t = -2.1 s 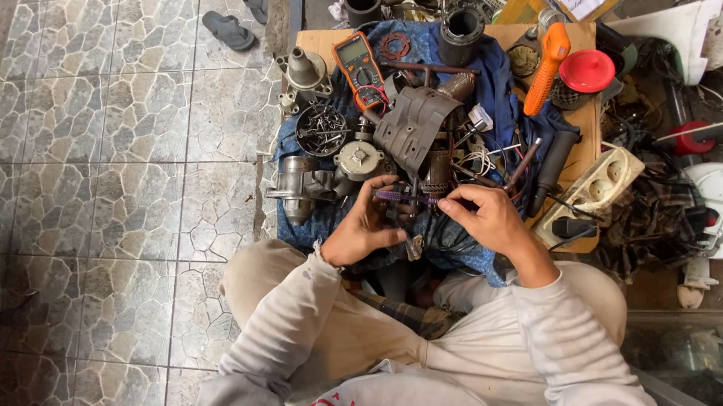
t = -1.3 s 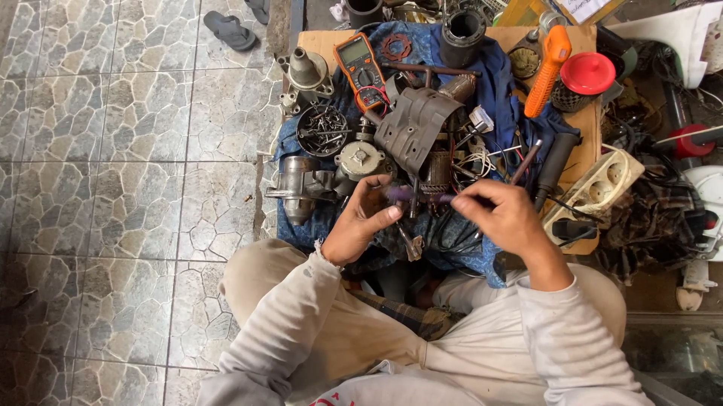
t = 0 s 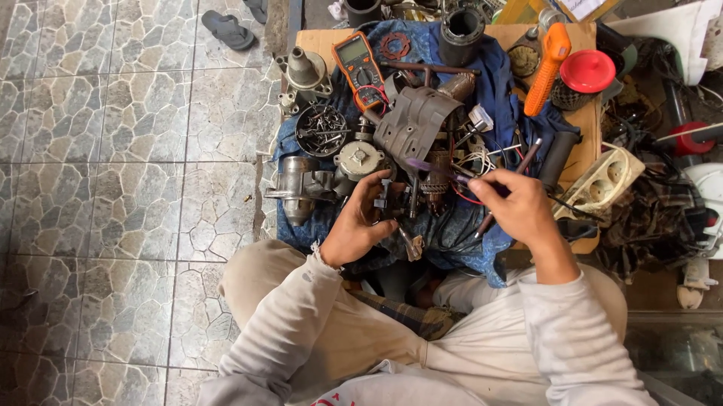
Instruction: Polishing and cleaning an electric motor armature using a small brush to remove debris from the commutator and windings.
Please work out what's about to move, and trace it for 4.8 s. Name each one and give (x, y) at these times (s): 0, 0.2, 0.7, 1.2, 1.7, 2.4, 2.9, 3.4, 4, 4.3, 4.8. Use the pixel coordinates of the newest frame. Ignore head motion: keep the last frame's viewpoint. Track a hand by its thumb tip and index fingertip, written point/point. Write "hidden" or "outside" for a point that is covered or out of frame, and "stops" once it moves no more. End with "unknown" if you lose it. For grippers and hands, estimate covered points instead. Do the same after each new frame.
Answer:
purple toothbrush: (456, 176) (421, 207) (440, 188) (433, 196) (420, 213) (417, 219) (437, 200) (441, 192) (435, 196) (431, 193) (445, 184)
small dark ring-shaped motor brush holder: (386, 200) (385, 206) (381, 199) (371, 200) (369, 197) (371, 198) (373, 195) (370, 194) (373, 194) (374, 197) (378, 198)
left hand: (395, 227)/(391, 172) (393, 225)/(396, 175) (380, 204)/(386, 173) (366, 183)/(374, 178) (368, 182)/(375, 182) (373, 183)/(369, 192) (374, 181)/(370, 190) (369, 181)/(363, 190) (374, 183)/(370, 189) (373, 185)/(372, 188) (375, 188)/(378, 185)
right hand: (476, 188)/(476, 191) (445, 209)/(445, 212) (463, 195)/(465, 195) (457, 202)/(458, 202) (441, 210)/(442, 212) (443, 215)/(444, 211) (461, 202)/(463, 194) (463, 196)/(465, 194) (459, 198)/(460, 193) (456, 195)/(454, 196) (468, 194)/(465, 198)

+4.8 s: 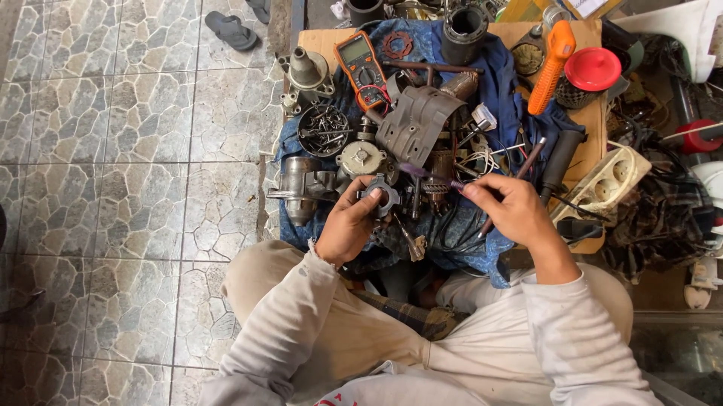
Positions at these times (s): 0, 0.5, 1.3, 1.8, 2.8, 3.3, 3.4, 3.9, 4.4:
purple toothbrush: (447, 183) (433, 193) (421, 204) (428, 201) (421, 210) (442, 192) (445, 192) (417, 214) (431, 203)
small dark ring-shaped motor brush holder: (380, 197) (381, 198) (377, 201) (368, 206) (373, 205) (369, 204) (368, 206) (373, 207) (378, 208)
left hand: (376, 187)/(380, 184) (371, 183)/(378, 179) (362, 174)/(376, 182) (365, 180)/(369, 186) (361, 179)/(371, 188) (362, 187)/(362, 185) (359, 188)/(366, 183) (355, 188)/(381, 181) (366, 192)/(388, 191)
right hand: (471, 193)/(468, 197) (455, 200)/(451, 204) (445, 209)/(443, 211) (453, 207)/(449, 208) (445, 215)/(443, 219) (469, 201)/(465, 204) (467, 201)/(463, 205) (443, 215)/(440, 222) (456, 208)/(456, 208)

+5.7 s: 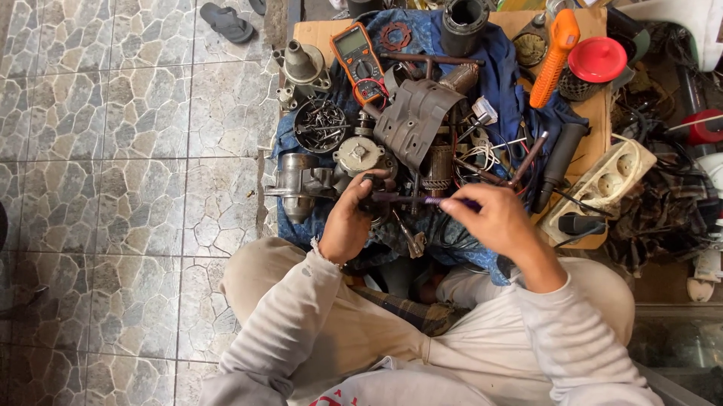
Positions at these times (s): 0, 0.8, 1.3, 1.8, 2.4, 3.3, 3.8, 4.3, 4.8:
purple toothbrush: (424, 200) (450, 178) (431, 195) (432, 193) (429, 192) (429, 194) (461, 165) (450, 175) (423, 203)
left hand: (367, 184)/(384, 173) (373, 186)/(370, 161) (374, 181)/(372, 158) (364, 180)/(369, 166) (367, 181)/(368, 162) (385, 188)/(381, 174) (361, 177)/(366, 174) (366, 179)/(371, 178) (375, 181)/(390, 183)
right hand: (448, 204)/(450, 206) (472, 192)/(476, 195) (454, 203)/(452, 205) (454, 203)/(458, 203) (452, 200)/(454, 206) (452, 202)/(457, 201) (482, 180)/(487, 179) (473, 188)/(475, 191) (451, 206)/(454, 205)

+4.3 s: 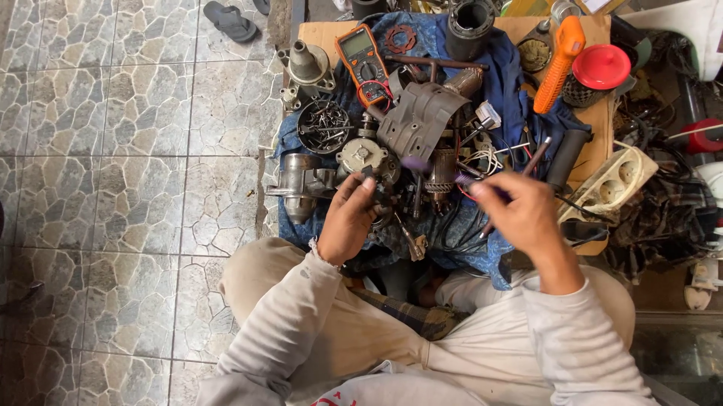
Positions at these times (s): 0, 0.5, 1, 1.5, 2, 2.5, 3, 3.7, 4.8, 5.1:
purple toothbrush: (453, 177) (426, 204) (431, 197) (452, 182) (462, 171) (431, 205) (436, 196) (427, 200) (422, 212) (438, 194)
small dark ring-shaped motor brush holder: (374, 189) (377, 200) (377, 200) (378, 197) (372, 188) (383, 197) (377, 187) (380, 192) (388, 198) (387, 200)
left hand: (369, 179)/(374, 179) (378, 182)/(392, 184) (379, 181)/(391, 192) (367, 175)/(387, 191) (375, 182)/(367, 177) (403, 208)/(386, 170) (391, 196)/(374, 165) (395, 207)/(369, 161) (403, 216)/(384, 167) (402, 216)/(382, 166)
right hand: (475, 190)/(478, 193) (453, 208)/(457, 207) (454, 201)/(458, 202) (476, 192)/(481, 190) (484, 185)/(488, 185) (456, 211)/(456, 222) (463, 204)/(463, 214) (453, 205)/(455, 207) (447, 217)/(449, 218) (463, 204)/(464, 205)

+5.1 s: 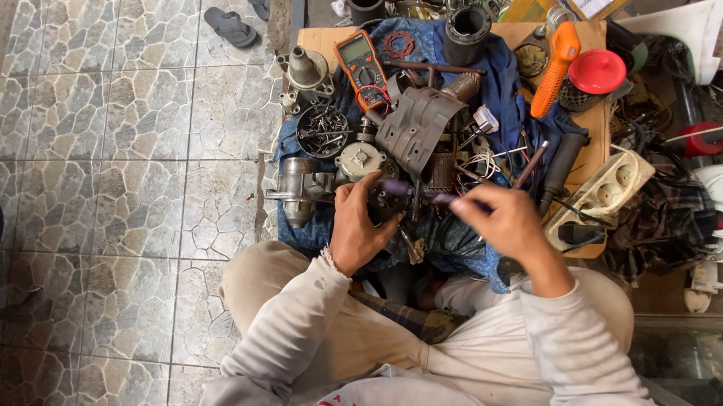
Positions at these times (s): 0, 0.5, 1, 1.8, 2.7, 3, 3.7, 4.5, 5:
purple toothbrush: (435, 196) (418, 215) (441, 192) (458, 178) (431, 192) (441, 184) (429, 186) (424, 196) (407, 201)
small dark ring-shaped motor brush holder: (384, 202) (389, 202) (387, 200) (382, 198) (380, 195) (375, 181) (362, 168) (368, 165) (379, 169)
left hand: (399, 218)/(379, 169) (404, 221)/(384, 171) (402, 218)/(379, 169) (400, 214)/(375, 172) (399, 205)/(377, 170) (379, 193)/(362, 164) (360, 173)/(360, 154) (359, 166)/(364, 157) (367, 161)/(390, 139)
right hand: (460, 206)/(461, 207) (443, 219)/(447, 219) (462, 200)/(466, 202) (479, 191)/(483, 197) (456, 206)/(453, 211) (462, 197)/(461, 208) (454, 199)/(450, 212) (443, 223)/(430, 230) (422, 224)/(410, 231)

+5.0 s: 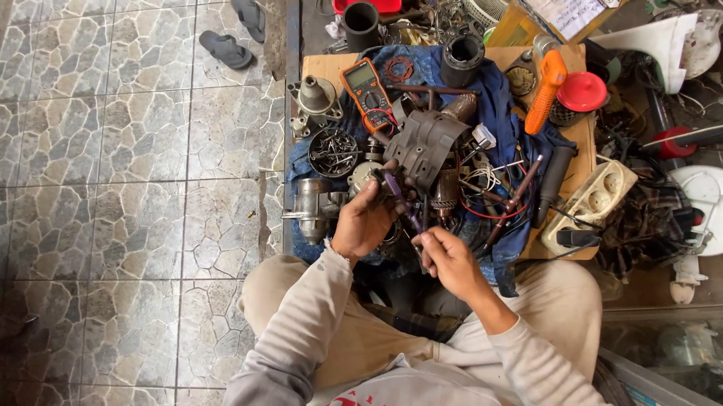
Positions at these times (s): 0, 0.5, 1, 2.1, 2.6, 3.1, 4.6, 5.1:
purple toothbrush: (410, 217) (425, 229) (458, 199) (468, 201) (442, 214) (464, 203) (446, 209) (467, 191)
small dark ring-shaped motor brush holder: (384, 189) (380, 184) (385, 188) (394, 202) (389, 207) stops
left hand: (374, 183)/(393, 160) (364, 178)/(382, 155) (371, 176)/(390, 164) (382, 174)/(405, 184) (382, 178)/(402, 185) (382, 179)/(399, 192) (373, 169)/(404, 198) (376, 169)/(405, 203)
right hand: (426, 239)/(414, 245) (445, 251)/(436, 257) (483, 217)/(479, 219) (495, 211)/(494, 214) (471, 223)/(469, 221) (494, 213)/(492, 214) (472, 220)/(469, 225) (493, 208)/(488, 211)

